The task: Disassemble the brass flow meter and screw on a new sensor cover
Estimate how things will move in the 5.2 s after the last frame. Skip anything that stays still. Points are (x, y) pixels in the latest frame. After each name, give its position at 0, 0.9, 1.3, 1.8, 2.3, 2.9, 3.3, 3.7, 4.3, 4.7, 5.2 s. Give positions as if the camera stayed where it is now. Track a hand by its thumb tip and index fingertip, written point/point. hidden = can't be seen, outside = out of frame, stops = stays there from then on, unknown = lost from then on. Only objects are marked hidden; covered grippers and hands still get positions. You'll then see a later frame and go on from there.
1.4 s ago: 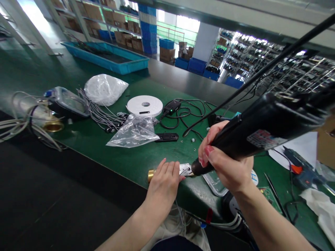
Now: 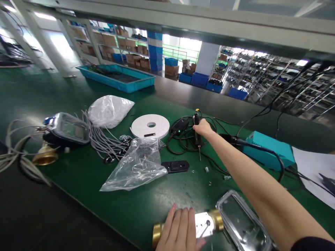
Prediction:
brass flow meter body: hidden (183, 230) (189, 225) (189, 225) (189, 225) (184, 227) (183, 235) (191, 235) stops
black plastic sensor cover: (175, 167) (175, 167) (175, 167) (173, 172) (177, 179) (171, 174) (161, 181) (129, 175) (117, 155) (143, 152) (162, 147)
right hand: (193, 127)/(195, 125) outside (191, 200)/(180, 183) (179, 177)/(178, 171) (186, 167)/(188, 174) outside/(190, 246) outside/(176, 245) (194, 245)/(196, 239) (283, 196)/(266, 180) unknown

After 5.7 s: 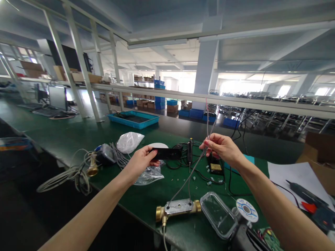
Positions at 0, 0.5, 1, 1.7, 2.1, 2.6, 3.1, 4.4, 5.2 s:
black plastic sensor cover: (167, 154) (168, 155) (170, 142) (165, 133) (167, 135) (167, 136) (168, 138) (170, 141) (172, 142)
pair of grey sensor wires: (205, 148) (202, 147) (204, 144) (205, 163) (204, 163) (206, 172) (207, 171) (210, 168) (208, 168)
left hand: (157, 152)/(159, 151) (159, 152)/(161, 151) (160, 141)/(159, 141) (156, 133)/(153, 133) (158, 134)/(155, 134) (158, 137)/(155, 135) (159, 138)/(156, 137) (160, 142)/(158, 139) (161, 143)/(160, 140)
right hand: (203, 141)/(206, 145) (204, 142)/(203, 143) (204, 133)/(200, 140) (194, 155)/(199, 171) (192, 155)/(196, 172) (186, 156)/(192, 173) (189, 154)/(196, 171) (190, 148)/(192, 160) (188, 150)/(192, 163)

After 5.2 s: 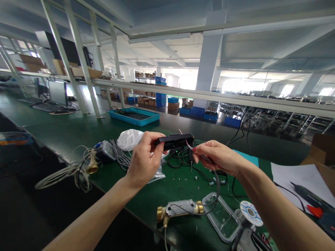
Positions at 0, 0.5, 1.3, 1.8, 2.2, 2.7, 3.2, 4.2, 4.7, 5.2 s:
black plastic sensor cover: (175, 142) (175, 143) (183, 151) (187, 155) (189, 155) (186, 155) (182, 154) (180, 155) (185, 158) (189, 159)
pair of grey sensor wires: (214, 169) (203, 167) (194, 157) (197, 149) (197, 139) (195, 137) (196, 157) (190, 159) (193, 146) (197, 146)
left hand: (164, 142)/(163, 139) (165, 145)/(163, 142) (172, 155)/(176, 154) (175, 162)/(180, 160) (177, 165)/(184, 161) (174, 161)/(177, 159) (170, 160)/(172, 158) (170, 162)/(169, 159) (175, 168)/(180, 164) (177, 168)/(184, 165)
right hand: (193, 150)/(197, 164) (192, 149)/(193, 150) (195, 141)/(192, 142) (199, 138)/(195, 141) (193, 139)/(192, 146) (193, 133)/(196, 141) (200, 162)/(200, 166) (197, 153)/(198, 141) (196, 151)/(193, 149) (198, 145)/(198, 149)

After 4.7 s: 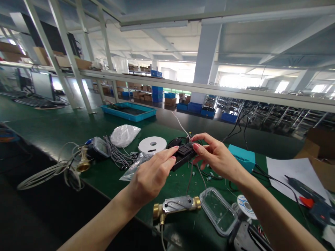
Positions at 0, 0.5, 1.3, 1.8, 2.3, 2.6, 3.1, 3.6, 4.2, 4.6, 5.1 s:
black plastic sensor cover: (182, 154) (186, 155) (183, 156) (178, 187) (178, 190) (176, 190) (178, 190) (177, 194) (177, 199) (179, 199) (180, 198)
pair of grey sensor wires: (191, 142) (194, 141) (191, 140) (202, 140) (195, 155) (184, 176) stops
left hand: (171, 165)/(177, 161) (174, 165)/(181, 162) (169, 165)/(174, 164) (165, 193)/(174, 188) (165, 192)/(173, 189) (165, 194)/(170, 186) (174, 220)/(181, 198) (175, 221)/(182, 204) (176, 225)/(181, 207) stops
right hand: (193, 146)/(191, 144) (196, 141)/(196, 144) (187, 138)/(187, 143) (201, 133)/(197, 137) (192, 168)/(190, 166) (186, 195)/(184, 192) (186, 196)/(187, 191) (185, 203)/(184, 194) (186, 207)/(185, 196) stops

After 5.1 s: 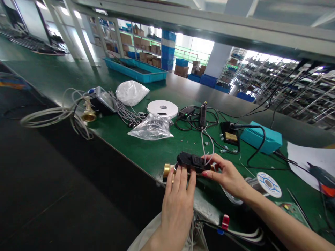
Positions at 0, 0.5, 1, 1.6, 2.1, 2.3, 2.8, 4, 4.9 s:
black plastic sensor cover: (193, 162) (192, 164) (192, 165) (191, 166) (190, 165) (190, 166) (190, 168) stops
left hand: (188, 187)/(194, 169) (187, 188)/(193, 170) (177, 172)/(183, 158) (178, 172)/(183, 160) (177, 174)/(181, 159) (177, 174)/(181, 160) (176, 176)/(181, 163) (182, 175)/(182, 165) (188, 175)/(192, 162)
right hand: (203, 173)/(201, 161) (202, 174)/(201, 163) (202, 174)/(200, 163) (202, 175)/(199, 163) (200, 175)/(198, 163) (201, 175)/(197, 164) stops

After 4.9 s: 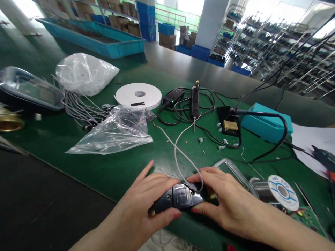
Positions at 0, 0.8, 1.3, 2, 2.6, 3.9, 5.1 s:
brass flow meter body: (183, 202) (175, 211) (177, 209) stops
small metal screw: hidden hidden hidden (205, 147) (193, 202) (195, 200) hidden
left hand: (176, 208)/(182, 187) (175, 211)/(180, 193) (175, 214)/(180, 196) stops
right hand: (196, 209)/(188, 187) (187, 216)/(181, 190) (184, 145)/(183, 145) (207, 150)/(205, 149) (208, 220)/(191, 207) (212, 215)/(197, 202) (165, 149)/(167, 151)

